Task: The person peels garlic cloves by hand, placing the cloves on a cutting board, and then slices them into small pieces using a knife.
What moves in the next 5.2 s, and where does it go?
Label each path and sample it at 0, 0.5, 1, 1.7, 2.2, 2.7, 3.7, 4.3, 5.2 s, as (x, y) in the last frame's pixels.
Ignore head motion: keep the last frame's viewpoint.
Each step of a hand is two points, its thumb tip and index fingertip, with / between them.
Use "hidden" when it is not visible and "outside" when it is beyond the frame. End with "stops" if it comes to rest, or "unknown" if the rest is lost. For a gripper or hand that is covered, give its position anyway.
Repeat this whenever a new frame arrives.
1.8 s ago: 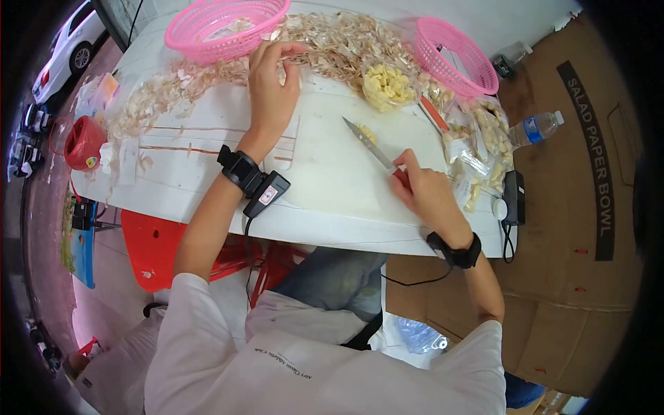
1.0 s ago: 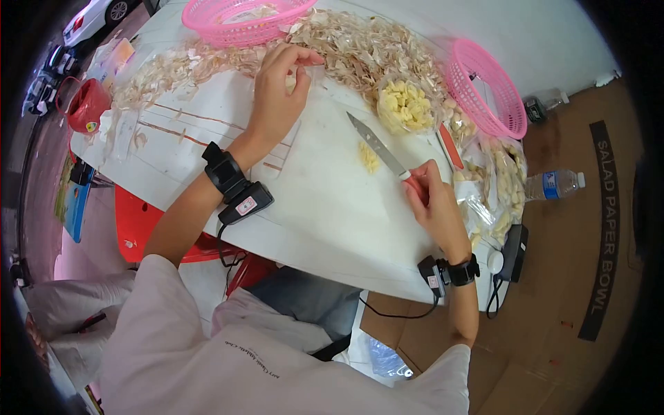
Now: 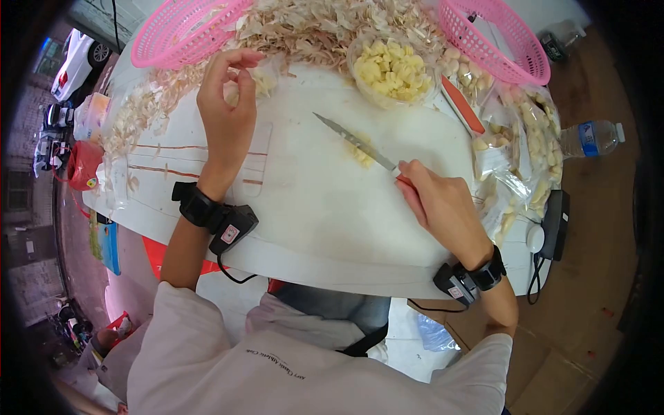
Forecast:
right hand: (402, 184)/(411, 178) (405, 191)/(403, 178) (407, 189)/(408, 174) (417, 185)/(421, 176) (415, 187)/(419, 177) (410, 194)/(408, 177) (408, 189)/(409, 173) (405, 195)/(406, 179) (409, 198)/(407, 188)

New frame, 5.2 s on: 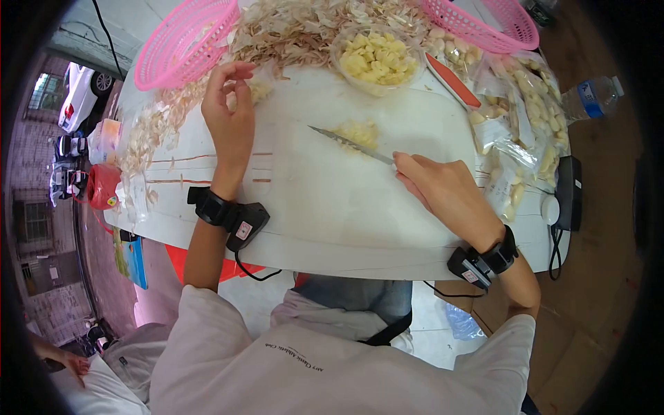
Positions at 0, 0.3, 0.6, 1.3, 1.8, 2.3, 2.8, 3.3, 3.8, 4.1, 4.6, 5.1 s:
red-handled paring knife: (377, 156) (375, 153) (375, 157) (375, 152) (376, 153) (376, 153) (373, 163) (379, 155) (383, 144) (393, 142) stops
left hand: (241, 80)/(250, 67) (241, 80)/(249, 65) (241, 81)/(248, 65) (241, 80)/(250, 68) (241, 81)/(249, 68) (241, 85)/(250, 69) (233, 83)/(241, 66) (234, 83)/(239, 67) (232, 80)/(239, 67) (226, 81)/(237, 70) (240, 79)/(250, 64) (218, 74)/(222, 55)
right hand: (410, 179)/(406, 169) (404, 177)/(402, 162) (415, 184)/(403, 169) (412, 178)/(404, 162) (406, 180)/(400, 161) (412, 184)/(402, 166) (408, 191)/(399, 177) (413, 185)/(403, 165) (420, 177)/(412, 159) (421, 169)/(420, 158) stops

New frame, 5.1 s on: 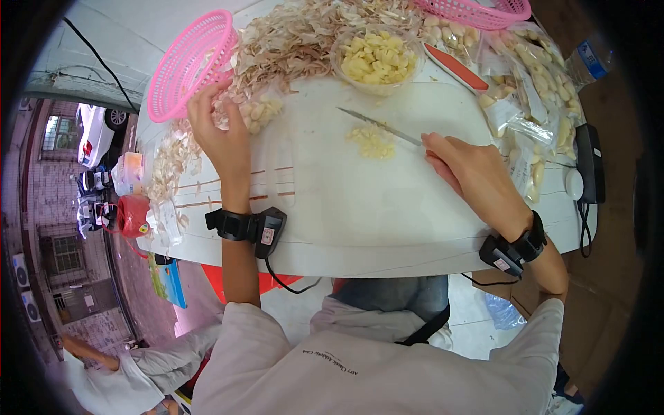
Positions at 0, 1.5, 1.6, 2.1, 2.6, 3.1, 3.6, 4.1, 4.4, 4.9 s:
red-handled paring knife: (406, 137) (394, 149) (394, 139) (401, 140) (401, 149) (405, 137) (398, 150) (406, 151) (407, 146) (415, 147)
left hand: (227, 99)/(227, 81) (232, 110)/(242, 94) (235, 112)/(245, 97) (263, 117)/(273, 107) (277, 110)/(275, 99) (277, 108)/(275, 97) (286, 113)/(280, 105) (284, 110)/(280, 104) (273, 117)/(271, 112) (249, 128)/(247, 121)
right hand: (437, 162)/(435, 149) (426, 168)/(418, 150) (428, 163)/(420, 145) (435, 163)/(425, 144) (433, 170)/(425, 150) (431, 161)/(430, 144) (429, 164)/(425, 149) (435, 164)/(433, 153) (437, 165)/(438, 147) (442, 164)/(447, 149)

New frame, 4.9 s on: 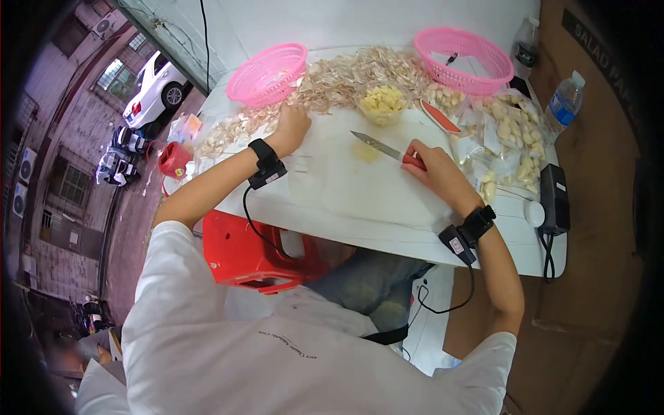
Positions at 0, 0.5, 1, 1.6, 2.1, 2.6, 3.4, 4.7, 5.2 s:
red-handled paring knife: (390, 151) (390, 152) (388, 147) (388, 145) (381, 149) (382, 158) (377, 149) (404, 154) (391, 149)
left hand: (294, 126)/(294, 122) (293, 125)/(293, 123) (297, 127)/(294, 115) (334, 113)/(343, 117) (317, 100)/(329, 95) (320, 103)/(330, 97) (321, 102)/(332, 98) stops
right hand: (407, 167)/(412, 158) (406, 167)/(412, 158) (407, 164)/(413, 154) (407, 163)/(411, 153) (391, 164)/(399, 155) (387, 171)/(399, 166) (385, 160)/(396, 155) (409, 170)/(421, 165) (395, 162)/(405, 155)

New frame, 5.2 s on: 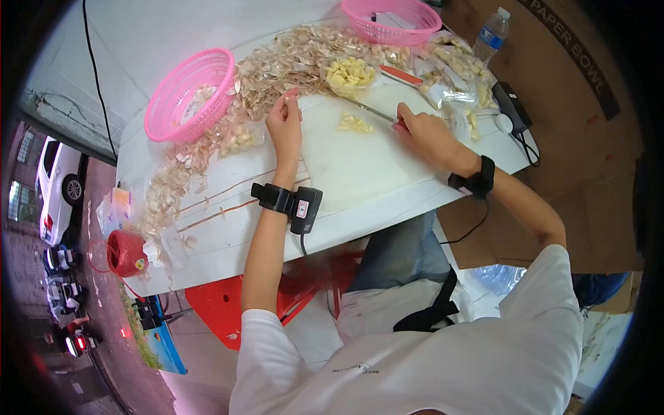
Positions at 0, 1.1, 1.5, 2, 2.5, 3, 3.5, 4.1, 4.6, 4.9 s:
red-handled paring knife: (386, 117) (393, 133) (387, 119) (385, 112) (374, 124) (376, 114) (376, 122) (376, 119) (380, 115) (378, 121)
right hand: (397, 127)/(402, 118) (409, 140)/(415, 131) (409, 119)/(413, 111) (398, 120)/(405, 111) (388, 129)/(392, 129) (393, 121)/(395, 111) (391, 128)/(397, 120) (392, 126)/(400, 118) (396, 123)/(401, 114) (394, 128)/(397, 119)

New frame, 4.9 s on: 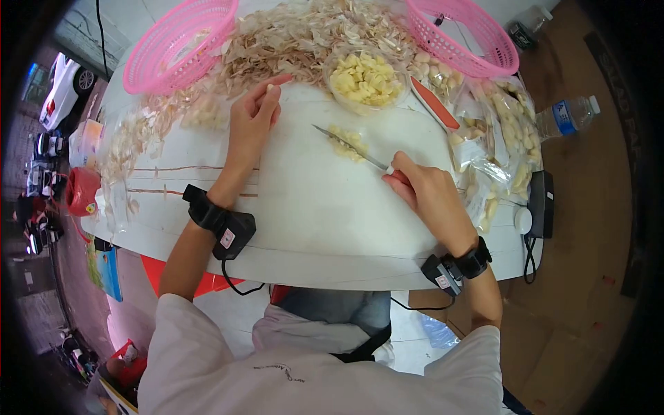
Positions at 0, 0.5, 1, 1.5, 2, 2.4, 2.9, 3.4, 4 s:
red-handled paring knife: (372, 161) (378, 156) (381, 155) (381, 156) (373, 161) (363, 172) (374, 161) (375, 168) (374, 169)
peeled garlic clove: (270, 88) (270, 88) (271, 89) (271, 88) (272, 88) (271, 89) (271, 86) (271, 83) (286, 88)
left hand: (278, 84)/(290, 77) (278, 84)/(289, 77) (278, 84)/(289, 77) (277, 84)/(289, 77) (277, 84)/(289, 77) (278, 84)/(290, 77) (275, 83)/(277, 69) (272, 85)/(270, 80) (281, 90)/(288, 87)
right hand: (388, 180)/(399, 168) (392, 177)/(404, 167) (395, 174)/(406, 167) (393, 176)/(406, 168) (387, 182)/(402, 175) (377, 189)/(391, 180) (387, 179)/(403, 173) (386, 186)/(401, 179) (386, 188)/(403, 178)

